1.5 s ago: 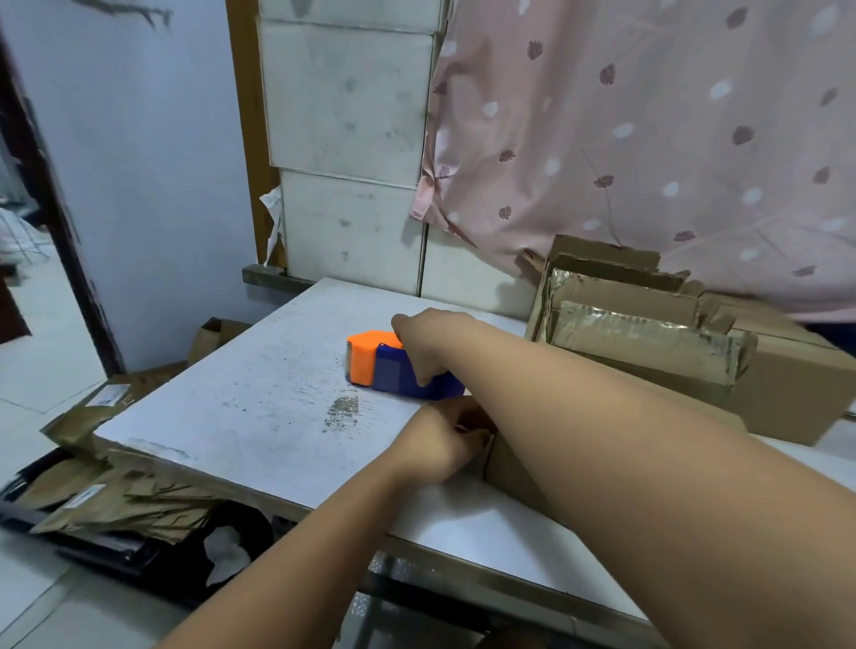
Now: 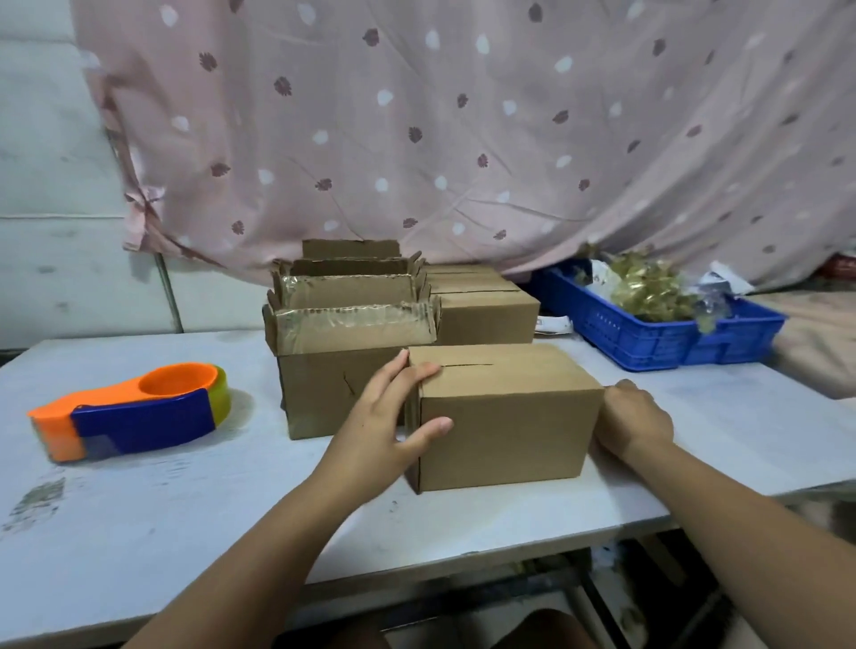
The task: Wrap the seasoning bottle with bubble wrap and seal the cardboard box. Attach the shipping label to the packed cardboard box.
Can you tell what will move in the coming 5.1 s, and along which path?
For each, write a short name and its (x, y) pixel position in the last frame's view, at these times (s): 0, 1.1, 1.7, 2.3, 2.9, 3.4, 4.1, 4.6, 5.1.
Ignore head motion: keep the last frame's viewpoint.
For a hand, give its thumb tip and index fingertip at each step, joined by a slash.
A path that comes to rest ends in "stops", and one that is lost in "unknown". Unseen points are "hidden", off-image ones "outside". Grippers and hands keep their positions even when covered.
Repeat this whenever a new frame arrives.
sealed cardboard box: (506, 415) (525, 369) (506, 361) (501, 365) (519, 347) stops
bunch of white shipping labels: (554, 325) (554, 325) (554, 325) (554, 325) (554, 325) (554, 325) (543, 305) (624, 293) (519, 346)
left hand: (450, 420)/(445, 363) (437, 387)/(452, 371) (452, 398)/(447, 348) (454, 404)/(465, 344) (514, 424)/(550, 384) (549, 407)/(566, 389) (553, 404)/(566, 395) (575, 394)/(579, 385) (513, 366)/(532, 350)
right hand: (602, 410)/(596, 407) (585, 321)/(581, 332) (563, 327)/(554, 326) (559, 315)/(550, 319) (600, 332)/(594, 331) (565, 347)/(556, 324) (562, 317)/(560, 320) (631, 326)/(623, 313) (545, 382)/(535, 366)

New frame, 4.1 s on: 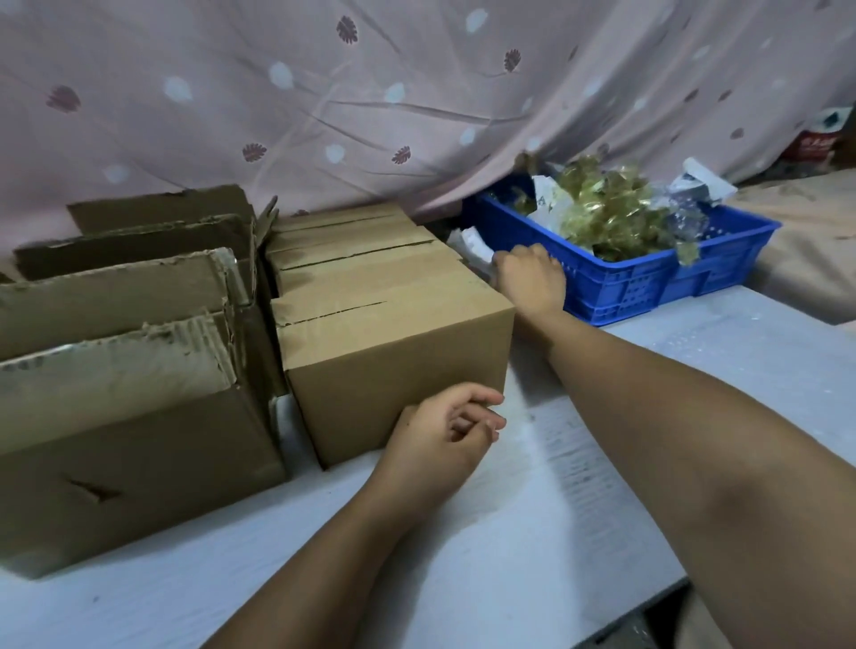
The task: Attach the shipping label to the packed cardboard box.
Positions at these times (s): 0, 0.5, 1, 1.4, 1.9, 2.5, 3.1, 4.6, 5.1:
bunch of white shipping labels: (475, 250) (591, 238) (396, 397) (320, 466) (290, 501) (295, 502) (123, 505) outside outside
white shipping label: hidden hidden hidden (378, 490) (367, 488) (360, 477) (316, 488) outside (450, 404)
left hand: (491, 422)/(509, 405) (521, 411)/(526, 392) (404, 409)/(431, 382) (309, 460)/(330, 445) (242, 502)/(273, 469) (233, 545)/(235, 455) (49, 608)/outside outside (307, 475)/(288, 400)
right hand: (500, 265)/(500, 267) (598, 290)/(584, 267) (453, 459)/(439, 414) (397, 439)/(391, 454) (378, 436)/(366, 449) (384, 429)/(373, 447) (295, 449)/(284, 458) outside (463, 363)/(439, 372)

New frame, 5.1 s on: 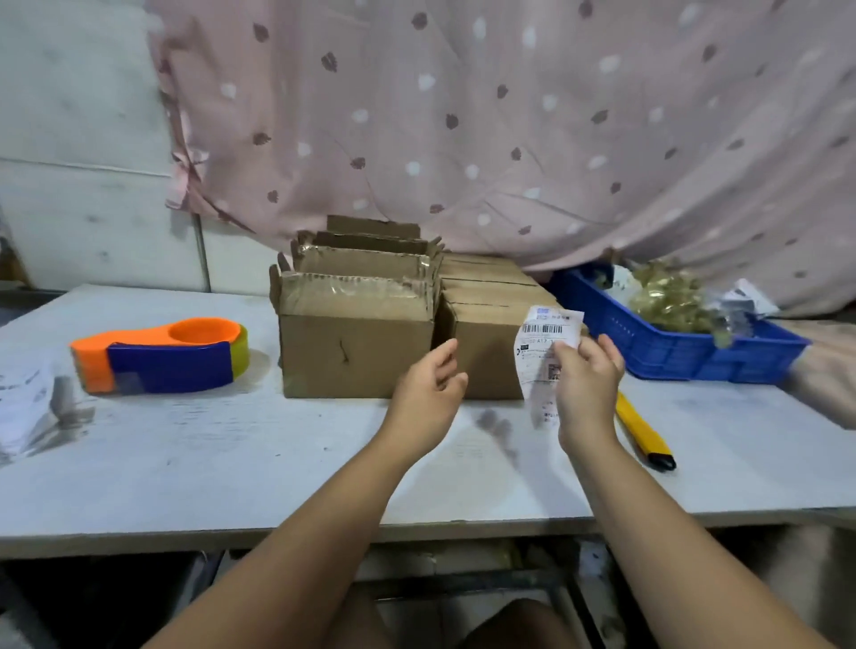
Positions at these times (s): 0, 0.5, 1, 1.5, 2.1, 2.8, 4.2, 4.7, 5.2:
sealed cardboard box: (490, 348) (518, 354) (549, 344) (540, 379) (533, 435) (521, 440) stops
white shipping label: (544, 361) (565, 381) (617, 407) (637, 448) (586, 418) (564, 352) (547, 284) (523, 300) (522, 277)
left hand: (461, 374)/(454, 337) (466, 384)/(454, 339) (516, 300)/(509, 247) (521, 301)/(535, 282) (513, 324)/(511, 332) (555, 298)/(540, 272) (509, 293)/(553, 275) (527, 300)/(537, 282) (509, 289)/(522, 268)
right hand: (557, 341)/(544, 341) (568, 360)/(560, 362) (604, 384)/(587, 375) (610, 429)/(594, 428) (575, 389)/(566, 399) (575, 326)/(582, 308) (537, 294)/(529, 294) (531, 306)/(526, 297) (535, 293)/(531, 300)

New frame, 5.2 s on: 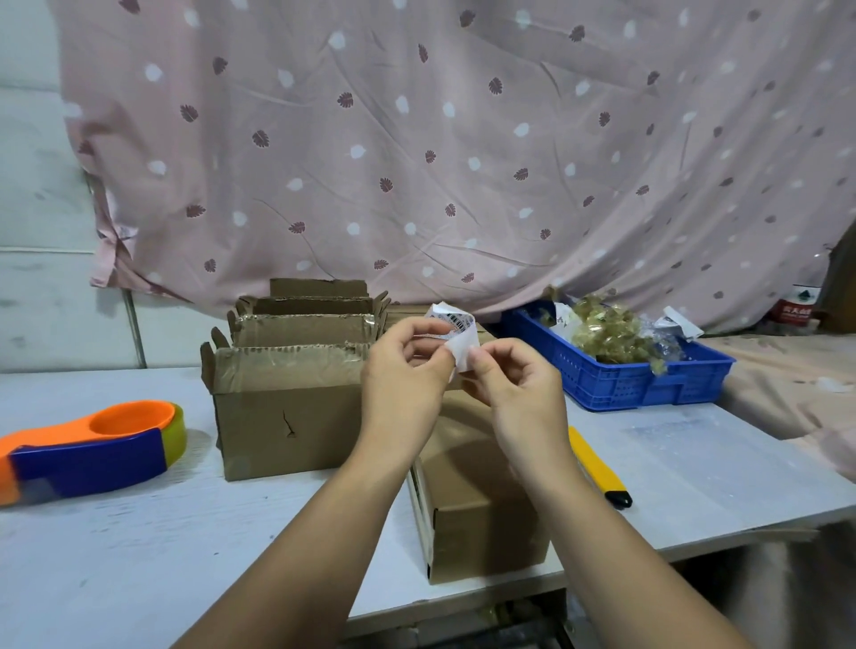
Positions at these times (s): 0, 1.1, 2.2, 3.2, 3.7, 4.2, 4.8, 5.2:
white shipping label: (455, 337) (531, 315) (515, 294) (477, 378) (481, 419) (479, 432) stops
left hand: (444, 350)/(453, 330) (521, 327)/(545, 305) (524, 308)/(517, 259) (479, 414)/(473, 417) (466, 490)/(476, 471) (475, 502)/(489, 484) (490, 469)/(493, 482) (489, 473)/(490, 487)
right hand: (470, 351)/(466, 359) (641, 364)/(637, 338) (529, 305)/(529, 276) (477, 345)/(480, 355) (480, 371)/(478, 390) (467, 385)/(471, 407) (475, 385)/(479, 407) (472, 388)/(479, 410)

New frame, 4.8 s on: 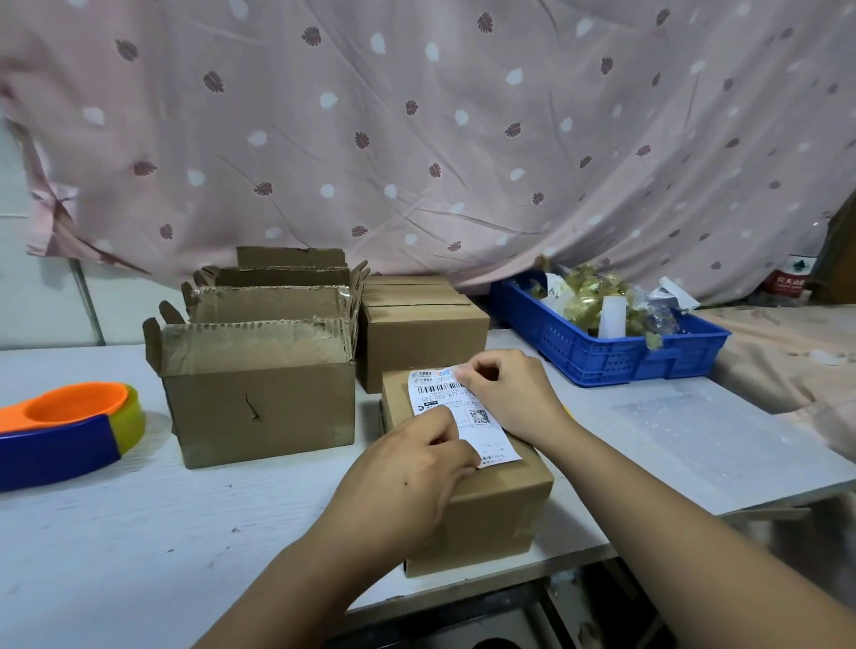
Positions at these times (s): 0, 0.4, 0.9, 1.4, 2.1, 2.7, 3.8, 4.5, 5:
left hand: (470, 459)/(474, 471) (470, 462)/(471, 476) (468, 468)/(476, 458) (465, 491)/(466, 493) (457, 432)/(465, 382) (469, 472)/(454, 378) (473, 483)/(452, 385) (465, 492)/(437, 385) (466, 480)/(407, 380)
right hand: (458, 363)/(463, 386) (454, 366)/(462, 389) (451, 374)/(460, 380) (448, 376)/(455, 356) (452, 376)/(452, 357) (474, 382)/(460, 385) (483, 449)/(467, 379) (494, 453)/(468, 384) (495, 469)/(480, 384)

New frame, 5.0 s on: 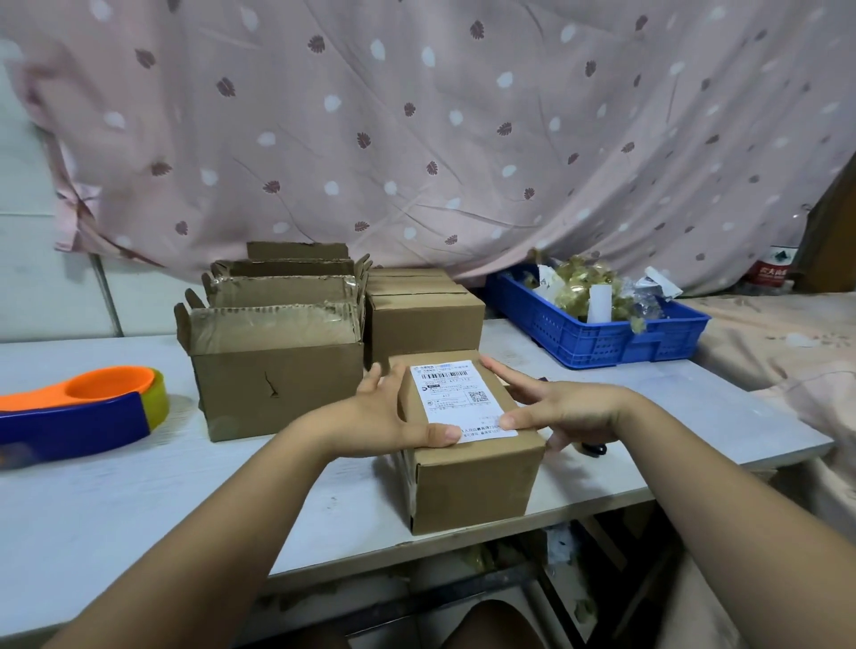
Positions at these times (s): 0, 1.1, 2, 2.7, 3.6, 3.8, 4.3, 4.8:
sealed cardboard box: (468, 448) (334, 245) outside outside outside stops
white shipping label: (460, 400) (322, 282) outside outside outside stops
left hand: (465, 439)/(411, 358) (272, 286)/(208, 161) outside outside outside outside outside outside
right hand: (491, 431)/(476, 361) (350, 298)/(410, 193) outside outside outside outside outside outside

